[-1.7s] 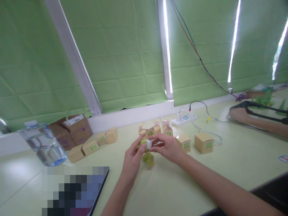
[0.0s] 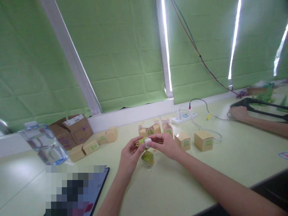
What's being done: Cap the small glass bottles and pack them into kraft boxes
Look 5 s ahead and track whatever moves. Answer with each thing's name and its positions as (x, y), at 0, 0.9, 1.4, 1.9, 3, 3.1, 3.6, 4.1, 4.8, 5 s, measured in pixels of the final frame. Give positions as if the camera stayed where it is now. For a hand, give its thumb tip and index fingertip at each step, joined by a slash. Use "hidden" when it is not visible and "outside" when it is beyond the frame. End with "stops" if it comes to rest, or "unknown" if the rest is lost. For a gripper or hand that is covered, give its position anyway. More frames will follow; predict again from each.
green bottle cap with yellow loop: (142, 143) (142, 143) (142, 143) hidden (143, 147) (143, 146) (140, 148) (144, 146) (147, 144) (148, 140)
left hand: (145, 144)/(143, 138) (146, 144)/(143, 136) (145, 145)/(144, 136) (144, 144)/(144, 136) (141, 143)/(143, 137) (141, 143)/(143, 137) (139, 141)/(142, 141) (140, 142)/(144, 141) (140, 144)/(144, 140) (138, 143)/(142, 139)
right hand: (148, 144)/(146, 139) (146, 148)/(144, 139) (146, 150)/(145, 142) (147, 149)/(146, 145) (147, 146)/(146, 146) (147, 145)/(145, 145) (149, 144)/(147, 139) (146, 156)/(144, 140) (148, 153)/(146, 139) (149, 147)/(149, 136)

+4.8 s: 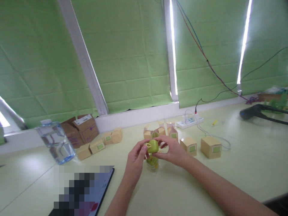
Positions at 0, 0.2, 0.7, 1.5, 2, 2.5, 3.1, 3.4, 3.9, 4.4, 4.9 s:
green bottle cap with yellow loop: (153, 146) (154, 142) (160, 132) (161, 132) (158, 138) (159, 142) (154, 139) stops
small glass bottle: hidden hidden (151, 143) (152, 141) (148, 148) (150, 150) (151, 144) (151, 143) (151, 144) stops
left hand: (147, 146)/(150, 142) (144, 145)/(148, 141) (149, 140)/(154, 137) (152, 141)/(153, 140) (154, 149)/(148, 136) (156, 150)/(155, 138) (155, 148)/(149, 136) (155, 147)/(149, 135) (155, 148)/(150, 135) (154, 149)/(149, 135) (156, 148)/(152, 135)
right hand: (154, 155)/(152, 141) (155, 150)/(155, 138) (158, 139)/(161, 131) (159, 137)/(161, 127) (155, 146)/(156, 134) (153, 151)/(160, 140) (159, 139)/(159, 137) (159, 139)/(159, 136) (159, 138)/(158, 139) (158, 139)/(155, 141) (158, 139)/(155, 139)

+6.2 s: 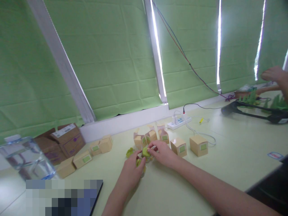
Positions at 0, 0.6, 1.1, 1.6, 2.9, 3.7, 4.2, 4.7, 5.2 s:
green bottle cap with yellow loop: (146, 152) (148, 159) (147, 160) (147, 160) (147, 160) (147, 160) (148, 145) (150, 151) (147, 145)
small glass bottle: (148, 158) (149, 165) (148, 167) (148, 167) (148, 167) (148, 167) (148, 151) (150, 162) (144, 152)
small glass bottle with green cap: (141, 166) (138, 165) (139, 168) (139, 166) (134, 170) stops
small kraft box with green label: (163, 137) (163, 137) (163, 137) (163, 137) (137, 146) (135, 149) (131, 148) (130, 151) (129, 154)
left hand: (145, 157)/(143, 151) (142, 159)/(142, 153) (140, 154)/(142, 151) (147, 167)/(148, 156) (141, 154)/(131, 139) (133, 150)/(132, 139) (129, 149)/(127, 139) (139, 156)/(135, 143) (140, 156)/(135, 146)
right hand: (149, 149)/(149, 150) (149, 152)/(148, 154) (153, 145)/(149, 147) (158, 157)/(152, 159) (150, 134)/(152, 137) (146, 149)/(143, 146) (145, 155)/(143, 140) (153, 156)/(141, 152) (146, 151)/(141, 140)

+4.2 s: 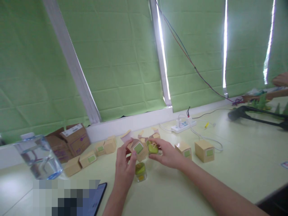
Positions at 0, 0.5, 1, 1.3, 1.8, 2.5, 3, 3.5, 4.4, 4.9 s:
green bottle cap with yellow loop: (153, 148) (156, 154) (153, 147) (155, 143) (153, 145) hidden hidden hidden hidden hidden
small glass bottle: (153, 154) (156, 164) (150, 154) (150, 149) (154, 153) hidden hidden hidden hidden hidden
small kraft box with green label: (139, 149) (141, 152) (140, 154) (145, 156) (152, 158) (150, 159) (150, 161) (151, 164) (154, 160) (156, 162)
left hand: (135, 151)/(132, 141) (144, 158)/(140, 145) (145, 159)/(140, 147) (148, 160)/(142, 148) (150, 161)/(144, 149) (145, 158)/(139, 146) (145, 158)/(145, 151) (141, 151)/(144, 157) (146, 155)/(147, 152) (149, 158)/(150, 157)
right hand: (150, 157)/(148, 142) (159, 159)/(147, 154) (152, 153)/(147, 142) (151, 151)/(150, 136) (152, 155)/(150, 136) (155, 145)/(149, 142) (151, 152)/(151, 146) (149, 162)/(148, 153) (150, 158)/(151, 147) (152, 153)/(151, 150)

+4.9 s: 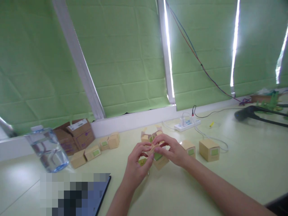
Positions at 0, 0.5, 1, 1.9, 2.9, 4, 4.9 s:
small kraft box with green label: (160, 158) (158, 158) (158, 153) (163, 154) (176, 151) stops
left hand: (153, 154)/(153, 153) (152, 153)/(154, 154) (147, 149)/(150, 151) (144, 150)/(147, 151) (135, 150)/(140, 151) (143, 150)/(147, 156) (134, 153)/(134, 153)
right hand: (156, 149)/(154, 146) (155, 147)/(156, 149) (152, 154)/(148, 146) (166, 160)/(155, 146) (164, 157)/(160, 160) (154, 168)/(149, 167) (151, 158)/(149, 161)

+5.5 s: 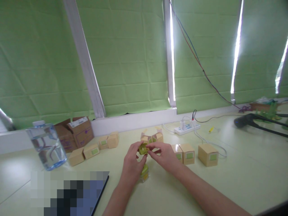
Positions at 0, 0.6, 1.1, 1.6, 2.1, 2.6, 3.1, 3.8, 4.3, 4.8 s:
small yellow loop: (147, 149) (149, 149) (151, 149) (151, 151) (149, 149) (147, 146) (153, 149) (145, 150) (140, 150) (130, 147)
green bottle cap: (143, 149) (147, 150) (149, 151) (149, 152) (150, 152) (147, 146) (152, 149) (152, 150) (146, 152) (136, 145)
left hand: (145, 155)/(144, 142) (148, 156)/(148, 142) (151, 157)/(150, 144) (151, 158)/(152, 146) (152, 158)/(152, 145) (150, 152)/(146, 140) (145, 148)/(149, 146) (146, 149)/(146, 152) (141, 147)/(141, 152) (131, 145)/(131, 148)
right hand: (149, 151)/(146, 148) (151, 150)/(150, 149) (152, 151)/(152, 153) (152, 153)/(152, 156) (151, 153)/(148, 156) (155, 144)/(152, 139) (155, 146)/(157, 153) (154, 145)/(153, 150) (147, 152)/(146, 155) (157, 152)/(153, 145)

